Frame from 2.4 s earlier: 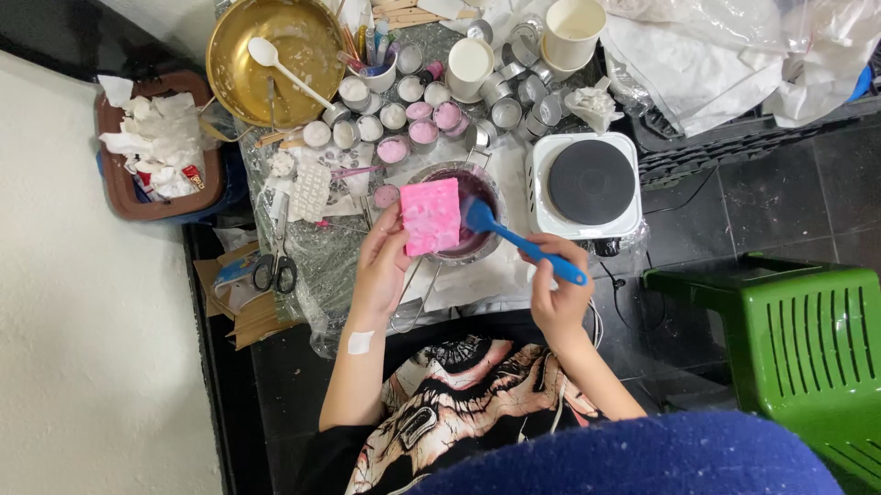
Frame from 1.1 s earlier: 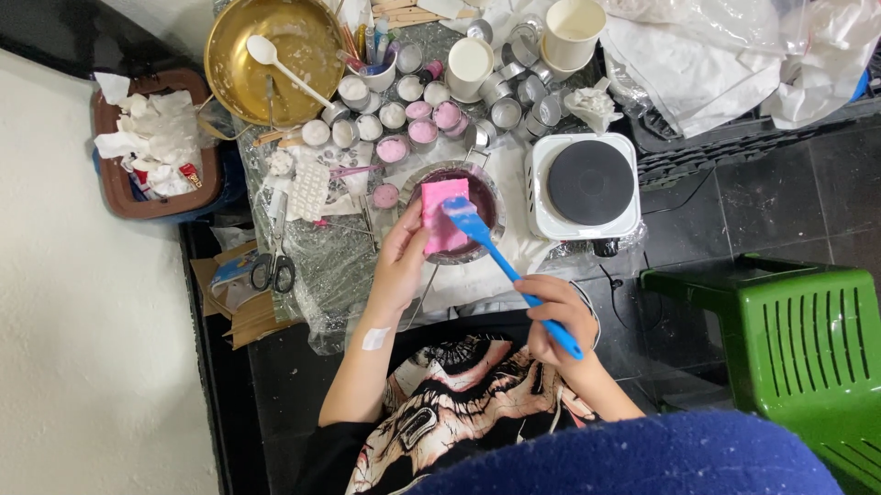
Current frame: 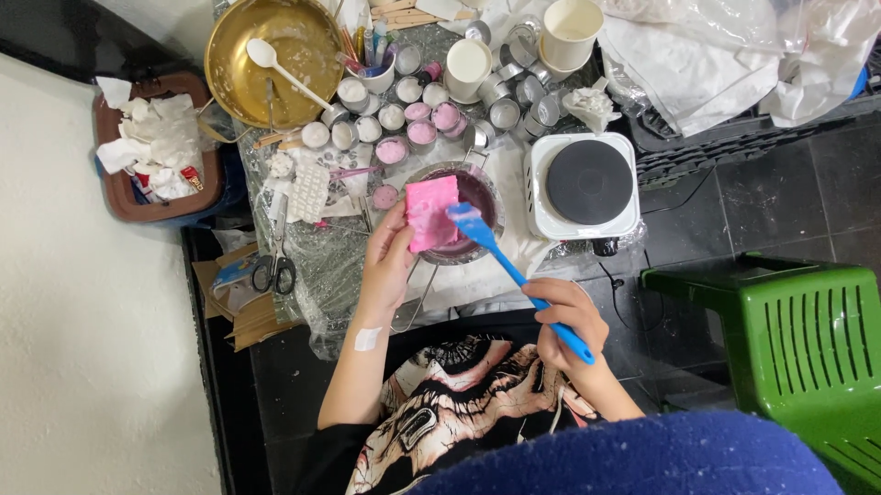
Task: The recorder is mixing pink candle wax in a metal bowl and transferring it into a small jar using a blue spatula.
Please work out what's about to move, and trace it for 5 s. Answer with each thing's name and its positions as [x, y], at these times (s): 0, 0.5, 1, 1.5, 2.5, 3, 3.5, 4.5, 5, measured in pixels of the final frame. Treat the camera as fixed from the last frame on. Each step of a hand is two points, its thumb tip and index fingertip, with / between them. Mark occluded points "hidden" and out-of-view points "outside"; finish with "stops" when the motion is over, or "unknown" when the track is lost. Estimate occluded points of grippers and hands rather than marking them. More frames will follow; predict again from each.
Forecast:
blue spatula: [518, 278] [501, 276] [526, 254] [514, 237] [512, 285] [504, 286] [513, 233] [536, 255] [529, 261]
left hand: [412, 228]/[412, 196] [403, 225]/[402, 192] [400, 223]/[403, 189] [401, 230]/[394, 188] [406, 222]/[396, 187] [405, 223]/[395, 189] [399, 228]/[390, 187] stops
right hand: [546, 308]/[544, 309] [527, 310]/[525, 308] [548, 270]/[547, 260] [532, 241]/[537, 232] [533, 323]/[536, 319] [527, 326]/[532, 323] [532, 237]/[533, 233] [577, 285]/[589, 275] [565, 296]/[577, 283]

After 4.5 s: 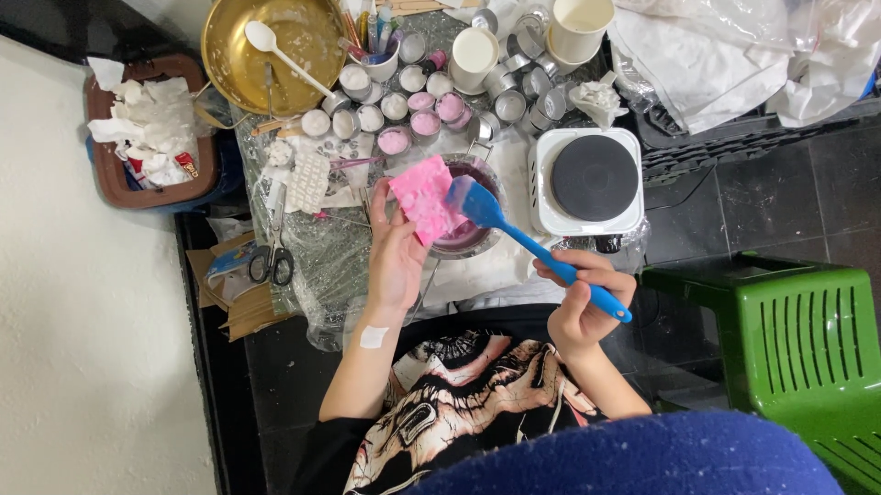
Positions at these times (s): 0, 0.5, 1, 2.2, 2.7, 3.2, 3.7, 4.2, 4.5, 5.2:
pink silicone mold: [428, 199] [427, 200] [426, 200] [423, 199] [426, 199] [426, 199] [426, 197] [413, 203] [387, 202] [422, 180]
blue spatula: [537, 250] [530, 256] [527, 263] [531, 270] [531, 273] [528, 274] [521, 276] [542, 252] [504, 227] [540, 245]
left hand: [408, 226]/[386, 178] [409, 227]/[386, 178] [407, 227]/[386, 179] [405, 227]/[385, 177] [408, 222]/[394, 176] [408, 222]/[392, 179] [408, 221]/[392, 179] [402, 219]/[394, 185] [386, 219]/[371, 197] [421, 200]/[400, 179]
right hand: [578, 282]/[590, 271] [566, 292]/[578, 279] [557, 305]/[572, 289] [574, 311]/[587, 294] [579, 313]/[586, 295] [568, 319]/[579, 300] [556, 321]/[569, 303] [587, 279]/[590, 271] [529, 226]/[527, 226] [601, 260]/[599, 253]

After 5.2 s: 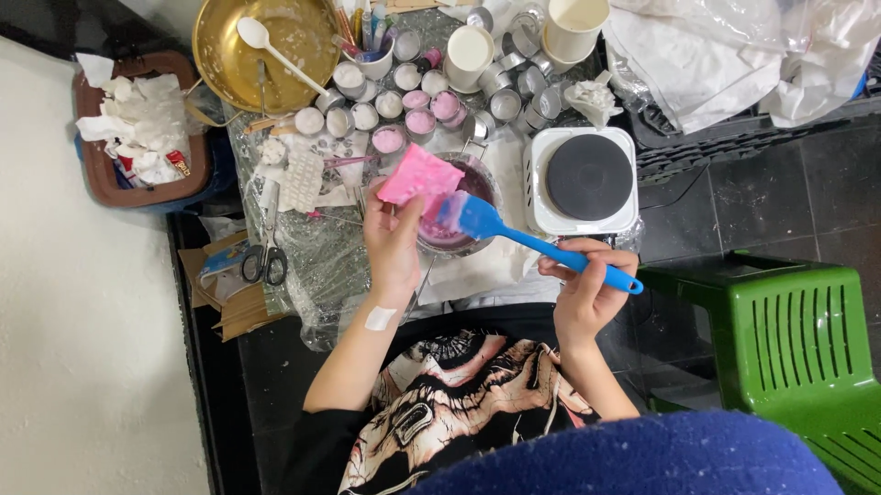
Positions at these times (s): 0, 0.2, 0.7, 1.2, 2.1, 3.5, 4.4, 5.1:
blue spatula: [538, 246] [536, 250] [538, 248] [549, 253] [488, 275] [509, 281] [489, 267] [497, 269]
right hand: [599, 260]/[597, 254] [589, 271]/[592, 263] [590, 269]/[594, 261] [597, 285]/[604, 273] [503, 323]/[506, 322] [529, 332]/[528, 324] [497, 326]/[503, 318] [508, 316]/[514, 314]

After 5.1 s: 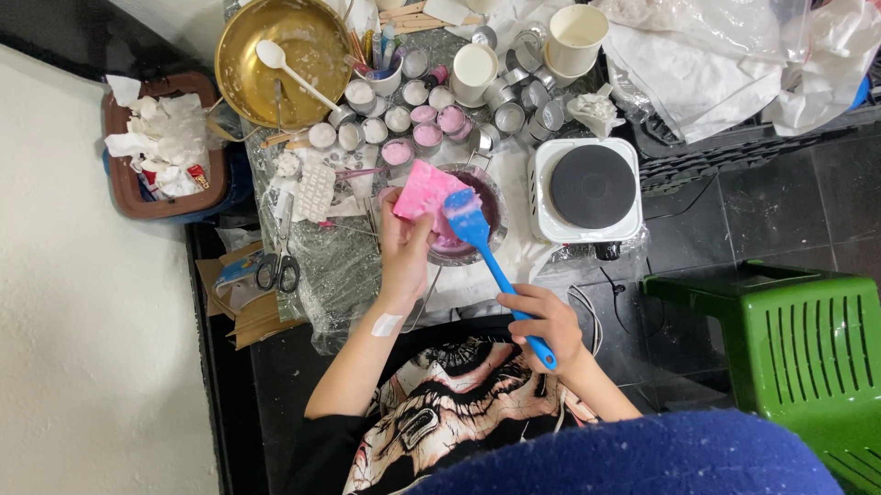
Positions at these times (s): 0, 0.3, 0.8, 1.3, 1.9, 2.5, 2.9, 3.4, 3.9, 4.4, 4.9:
pink silicone mold: [432, 195] [433, 200] [426, 201] [430, 205] [423, 207] [344, 228] [347, 255] [348, 253] [341, 265] stops
blue spatula: [500, 278] [496, 291] [535, 282] [510, 279] [516, 272] [512, 242] [503, 241] [497, 246] [510, 233] [494, 234] [486, 226]
left hand: [429, 216]/[412, 190] [429, 218]/[413, 192] [422, 218]/[403, 190] [418, 220]/[407, 188] [406, 221]/[397, 189] [314, 230]/[314, 209] [342, 237]/[323, 223] [345, 240]/[337, 219] [387, 265]/[348, 239] [452, 288]/[429, 274] [452, 284]/[428, 277]
right hand: [511, 324]/[516, 322] [509, 341]/[515, 335] [564, 326]/[562, 318] [528, 327]/[530, 319] [540, 310]/[538, 310] [529, 261]/[527, 263] [518, 248]/[517, 254] [516, 236]/[515, 254] [524, 217]/[514, 237] [510, 215]/[507, 239] [494, 209]/[494, 231]

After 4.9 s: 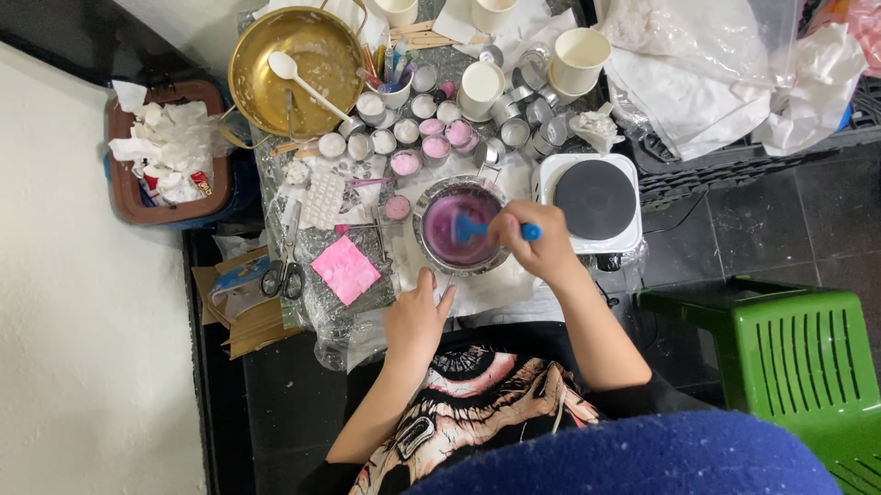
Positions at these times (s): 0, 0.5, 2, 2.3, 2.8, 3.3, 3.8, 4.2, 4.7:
blue spatula: [493, 230] [496, 232] [511, 250] [496, 259] [501, 270] [494, 262] [478, 264] [507, 241] [503, 257]
left hand: [454, 289]/[430, 281] [434, 292]/[406, 282] [442, 287]/[420, 292] [447, 291]/[424, 298] [446, 288]/[426, 298] [463, 293]/[442, 300] [468, 289]/[453, 294] [460, 286]/[440, 298] [442, 281]/[416, 289]
right hand: [501, 214]/[500, 235] [498, 271]/[503, 253] [538, 219]/[525, 245] [527, 244]/[511, 262] [510, 275]/[507, 281] [536, 256]/[498, 272] [517, 272]/[482, 296] [569, 250]/[538, 273] [515, 283]/[502, 265]

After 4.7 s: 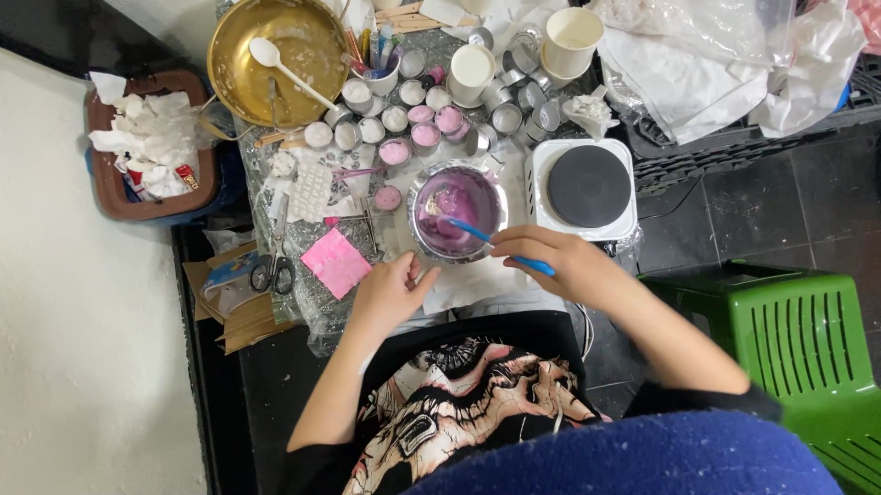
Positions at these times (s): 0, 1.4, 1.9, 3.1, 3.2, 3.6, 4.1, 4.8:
blue spatula: [498, 246] [506, 215] [528, 251] [505, 267] [508, 274] [514, 268] [521, 229] [502, 202]
steel melting bowl with wire handle: [457, 210] [468, 223] [473, 227] [458, 230] stops
left hand: [437, 271]/[411, 279] [427, 265]/[398, 250] [439, 277]/[409, 272] [430, 283]/[404, 287] [430, 284]/[404, 288] [432, 285]/[405, 289] stops
right hand: [511, 272]/[497, 254] [502, 198]/[516, 217] [543, 217]/[531, 252] [512, 289]/[512, 291] [515, 293]/[514, 295] [526, 277]/[523, 287] [516, 230]/[536, 225] [499, 203]/[505, 198]

